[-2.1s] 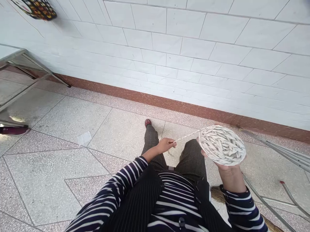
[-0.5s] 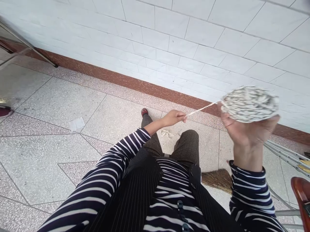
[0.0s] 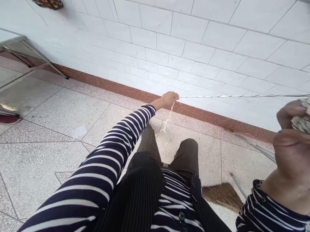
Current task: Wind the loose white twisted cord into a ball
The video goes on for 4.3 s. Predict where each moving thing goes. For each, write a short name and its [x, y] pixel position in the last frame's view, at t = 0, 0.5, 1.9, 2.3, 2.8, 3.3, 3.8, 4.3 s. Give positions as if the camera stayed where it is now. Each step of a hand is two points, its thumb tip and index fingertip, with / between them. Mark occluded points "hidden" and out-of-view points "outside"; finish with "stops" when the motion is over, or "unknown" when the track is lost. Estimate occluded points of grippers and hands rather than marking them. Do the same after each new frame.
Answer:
ball of white twisted cord: [304, 117] hidden [285, 136] [218, 123] [211, 129] [210, 122] [183, 137] [176, 150]
left hand: [177, 99]/[176, 102] [183, 68]/[186, 72] [182, 90]/[187, 86] [200, 120]/[205, 115] [189, 129]/[191, 134] [175, 140]/[179, 144] [175, 140]/[172, 145] [179, 142]/[177, 144]

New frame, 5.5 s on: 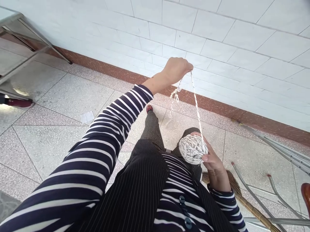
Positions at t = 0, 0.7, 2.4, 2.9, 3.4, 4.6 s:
ball of white twisted cord: [193, 149] [191, 150] [296, 135] [277, 129] [256, 122] [217, 150]
left hand: [190, 69]/[187, 74] [206, 51]/[214, 56] [172, 112]/[174, 112] [162, 111]/[164, 112] [178, 110]/[181, 108] [175, 109]/[176, 111]

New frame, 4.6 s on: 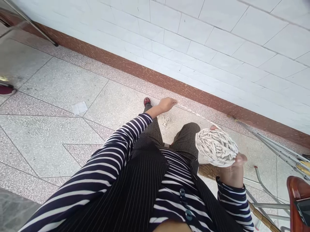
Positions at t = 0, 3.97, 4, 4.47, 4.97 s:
ball of white twisted cord: [217, 147] [212, 146] [209, 145] [201, 139] [202, 142]
left hand: [175, 103]/[176, 105] [179, 114]/[183, 113] [181, 116]/[186, 115] [193, 121]/[191, 127] [177, 116]/[178, 119]
right hand: [233, 148]/[222, 129] [227, 150]/[209, 128] [223, 149]/[207, 127] [208, 143]/[198, 127] [212, 146]/[201, 128]

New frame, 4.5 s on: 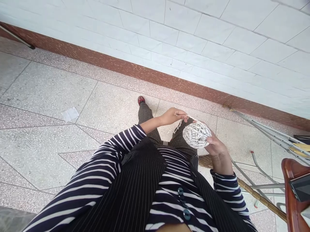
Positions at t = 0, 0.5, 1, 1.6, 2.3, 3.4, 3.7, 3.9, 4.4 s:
ball of white twisted cord: [197, 135] [199, 137] [195, 145] [190, 145] [185, 137] [185, 143] [191, 145] [184, 145] [184, 142]
left hand: [189, 117]/[187, 123] [172, 113]/[174, 116] [193, 97]/[196, 101] [174, 92]/[179, 96] [181, 132]/[184, 125] [166, 95]/[172, 96] [174, 122]/[178, 126] [166, 134]/[168, 136] [172, 121]/[174, 120]
right hand: [204, 138]/[194, 122] [208, 141]/[197, 124] [207, 155]/[189, 129] [197, 154]/[185, 130] [191, 139]/[182, 124] [192, 149]/[180, 130] [201, 151]/[188, 129] [193, 148]/[181, 129] [192, 145]/[181, 128]

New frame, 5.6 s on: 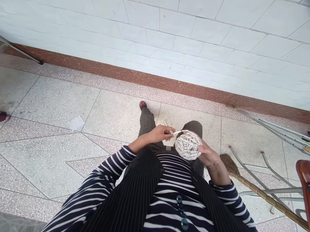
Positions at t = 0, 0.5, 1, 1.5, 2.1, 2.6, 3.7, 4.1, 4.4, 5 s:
ball of white twisted cord: [188, 146] [188, 145] [187, 147] [187, 144] [187, 142] [195, 131] [186, 134] [178, 142] [179, 140] [175, 145]
left hand: [174, 137]/[176, 136] [171, 128]/[166, 132] [178, 120]/[176, 123] [179, 134]/[180, 137] [178, 133]/[180, 135] [178, 144]/[177, 148] unknown
right hand: [196, 148]/[185, 133] [195, 148]/[184, 134] [191, 154]/[183, 133] [191, 153]/[184, 129] [188, 154]/[186, 128] [189, 138]/[198, 120] [179, 146]/[189, 120] [175, 155]/[181, 128] [179, 152]/[187, 127] [177, 162]/[179, 130]

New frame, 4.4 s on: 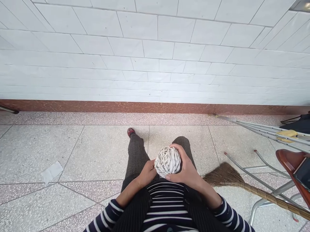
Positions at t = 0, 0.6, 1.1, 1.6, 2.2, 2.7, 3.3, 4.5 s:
ball of white twisted cord: [168, 162] [163, 170] [166, 172] [186, 148] [186, 135] [173, 145] [180, 158] [210, 134]
left hand: [161, 166]/[162, 168] [162, 158]/[161, 160] [161, 142]/[164, 146] [163, 150]/[167, 151] [162, 157]/[164, 154] [162, 153]/[164, 153] [165, 148]/[166, 152] [154, 140]/[155, 142]
right hand: [166, 177]/[170, 147] [164, 190]/[162, 153] [166, 198]/[164, 155] [181, 166]/[184, 134] [177, 148]/[189, 125] [168, 153]/[170, 136] [186, 167]/[174, 139] [216, 142]/[204, 120]

